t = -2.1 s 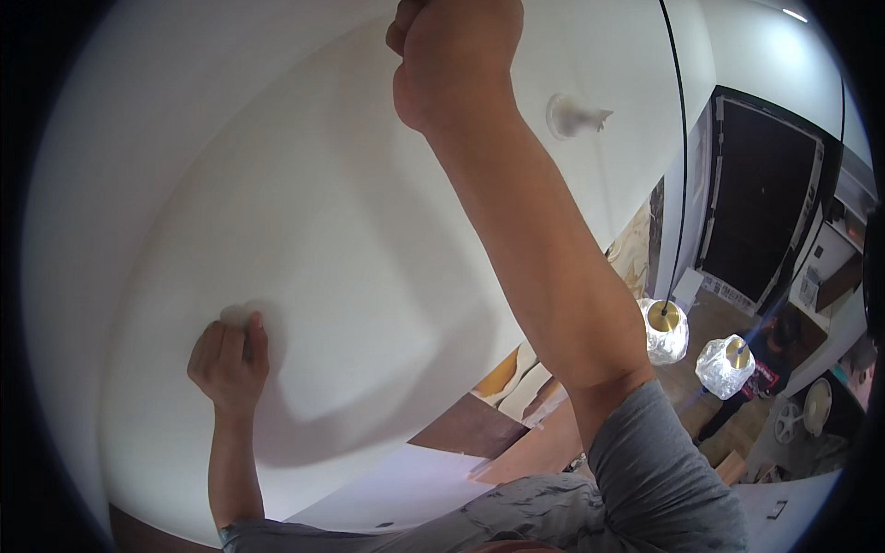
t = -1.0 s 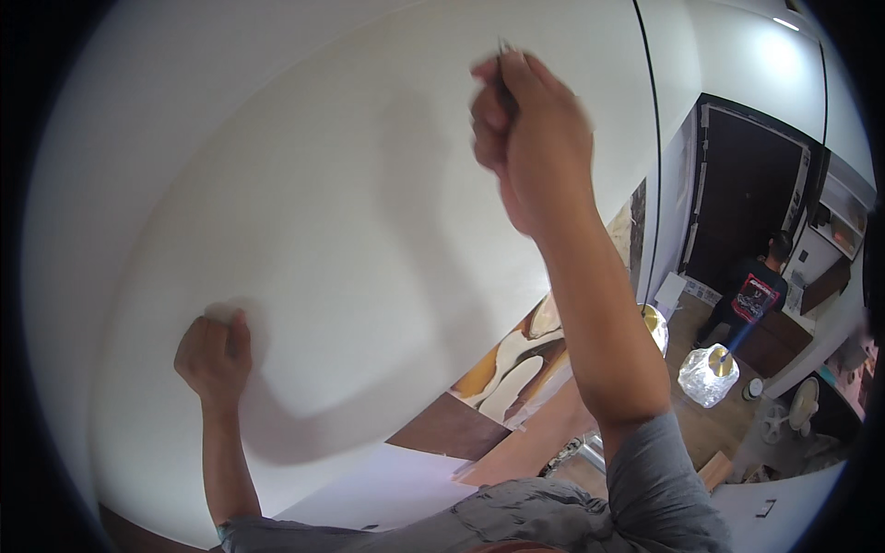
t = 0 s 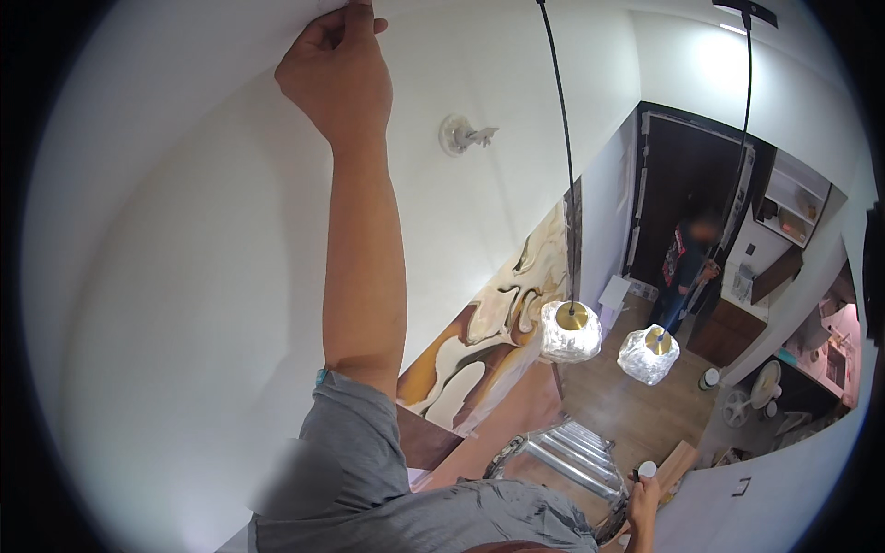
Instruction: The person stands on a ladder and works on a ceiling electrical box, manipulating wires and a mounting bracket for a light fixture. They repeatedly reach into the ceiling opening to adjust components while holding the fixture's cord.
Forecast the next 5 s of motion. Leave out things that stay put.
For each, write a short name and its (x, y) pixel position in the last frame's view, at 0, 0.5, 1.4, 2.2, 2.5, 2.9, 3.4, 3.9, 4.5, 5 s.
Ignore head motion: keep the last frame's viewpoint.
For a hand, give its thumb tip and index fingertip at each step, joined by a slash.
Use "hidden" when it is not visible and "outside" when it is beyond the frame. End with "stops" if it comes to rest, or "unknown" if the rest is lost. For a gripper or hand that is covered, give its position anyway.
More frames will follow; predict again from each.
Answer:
metal utility knife blade: (632, 478) hidden hidden hidden hidden hidden (680, 62) outside outside outside
left hand: outside/(370, 14) (373, 15)/(383, 18) outside outside outside (443, 30)/(438, 53) (426, 6)/outside outside (403, 2)/outside (408, 1)/outside
right hand: (640, 487)/(631, 479) (642, 505)/(632, 503) (641, 507)/(632, 502) (639, 507)/(632, 501) (638, 502)/(630, 496) (653, 482)/(649, 476) (783, 144)/(733, 97) outside outside outside

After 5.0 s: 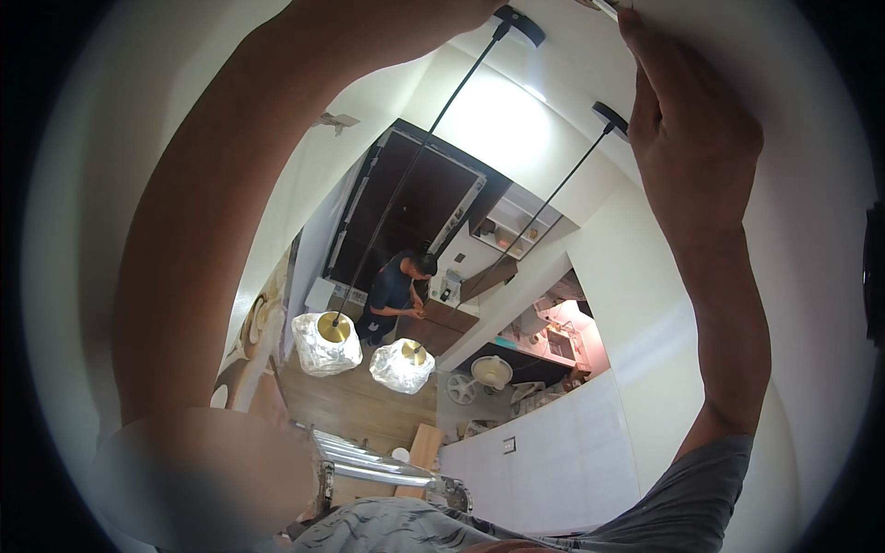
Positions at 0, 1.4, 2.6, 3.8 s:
metal utility knife blade: (607, 8) (678, 149) outside outside
left hand: outside (518, 10)/outside outside outside
right hand: (633, 56)/(626, 40) (696, 202)/(694, 166) (627, 31)/(601, 1) (623, 34)/(604, 3)

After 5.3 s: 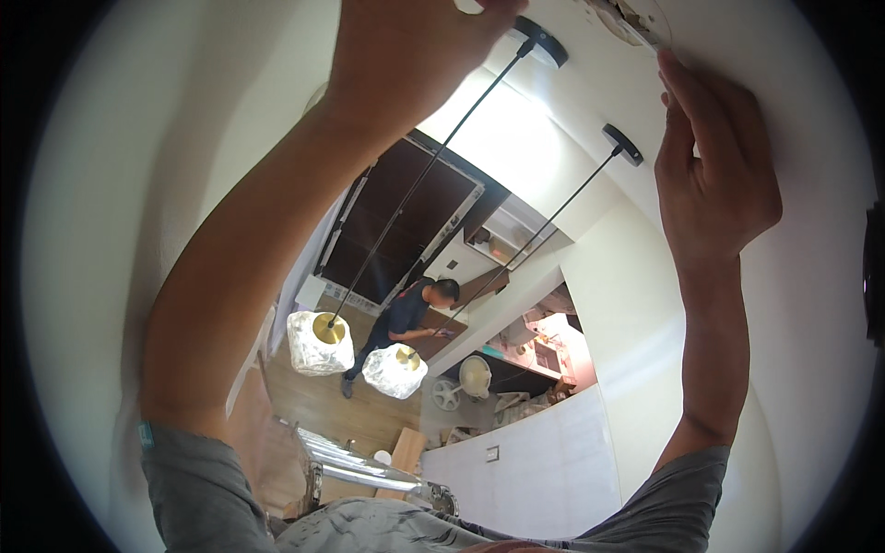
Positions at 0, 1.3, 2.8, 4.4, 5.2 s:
metal utility knife blade: (640, 37) (638, 31) (475, 440) (415, 452) (512, 283)
left hand: outside/(504, 1) outside (518, 222)/(475, 199) (546, 475)/(565, 462) (496, 58)/(493, 38)
right hand: (673, 84)/(656, 53) (680, 87)/(660, 47) (483, 449)/(480, 444) (418, 459)/(420, 458) (527, 315)/(526, 300)

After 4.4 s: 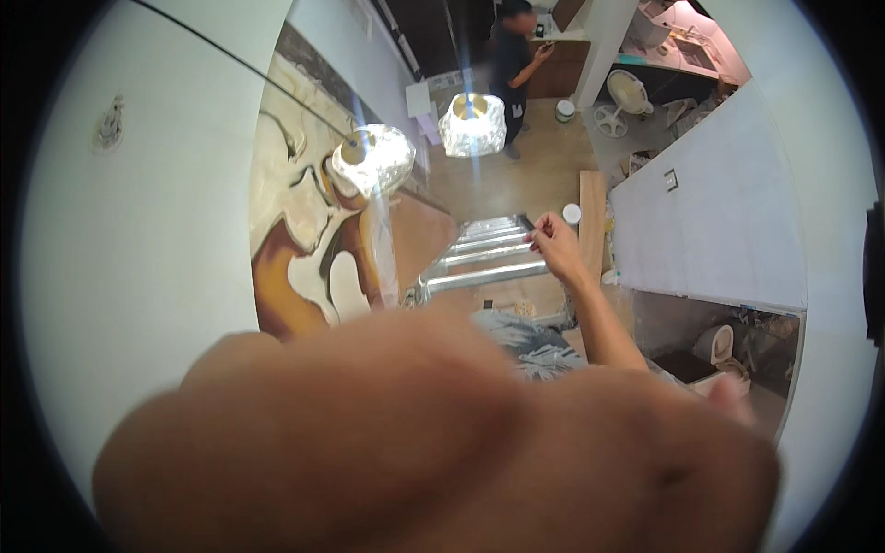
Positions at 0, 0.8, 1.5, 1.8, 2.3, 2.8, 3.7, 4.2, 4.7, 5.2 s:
metal utility knife blade: (527, 224) outside hidden hidden hidden hidden hidden hidden hidden hidden
right hand: (534, 231)/(536, 229) outside unknown

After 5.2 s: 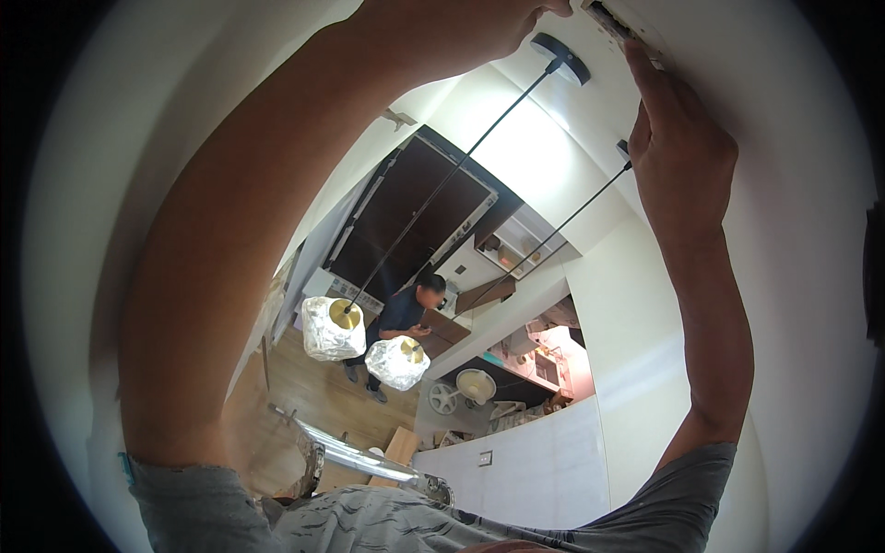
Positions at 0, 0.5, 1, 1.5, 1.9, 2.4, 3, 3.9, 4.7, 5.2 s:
metal utility knife blade: (615, 33) (634, 49) (626, 44) (616, 40) (668, 128) (648, 208) (629, 42) (633, 22) (633, 19) (623, 13)
left hand: (531, 9)/(548, 8) (537, 11)/(550, 9) (531, 14)/(550, 11) (521, 14)/(537, 11) (575, 35)/(553, 15) (585, 21)/(564, 32) (538, 21)/(526, 23) outside outside outside
right hand: (649, 91)/(626, 44) (667, 106)/(645, 63) (661, 104)/(636, 57) (655, 102)/(631, 52) (690, 184)/(679, 144) (665, 256)/(668, 218) (646, 81)/(637, 55) (658, 50)/(642, 22) (658, 46)/(639, 21) (651, 44)/(633, 17)

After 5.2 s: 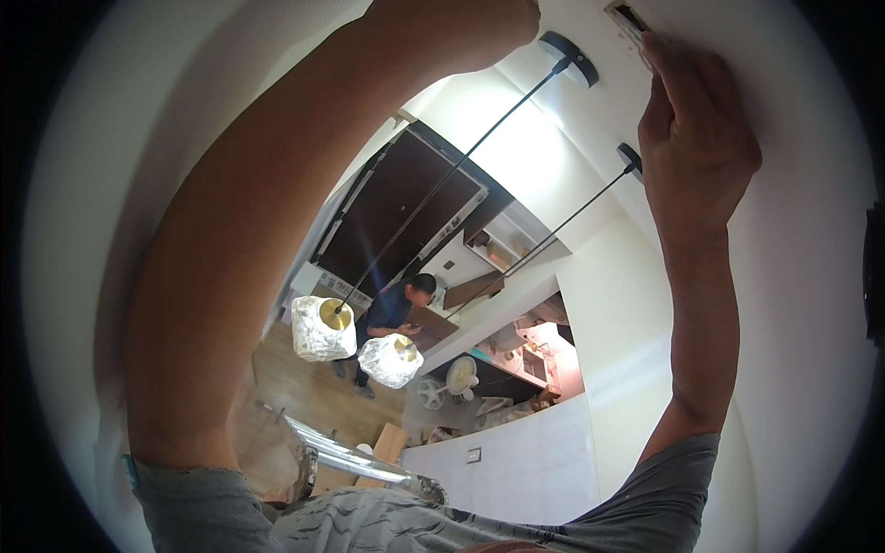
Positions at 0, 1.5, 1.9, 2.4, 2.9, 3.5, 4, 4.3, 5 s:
metal utility knife blade: (633, 32) (644, 55) (636, 46) (613, 210) (537, 284) (547, 94) (557, 53) hidden hidden
left hand: (526, 3)/outside (529, 9)/outside (524, 8)/outside (608, 45)/(561, 36) (488, 107)/(441, 108) unknown
right hand: (659, 66)/(644, 38) (666, 90)/(658, 69) (662, 87)/(650, 59) (632, 248)/(637, 234) (560, 300)/(561, 293) (540, 137)/(540, 118) (553, 91)/(555, 74) (592, 71)/(617, 51) (604, 68)/(619, 47)

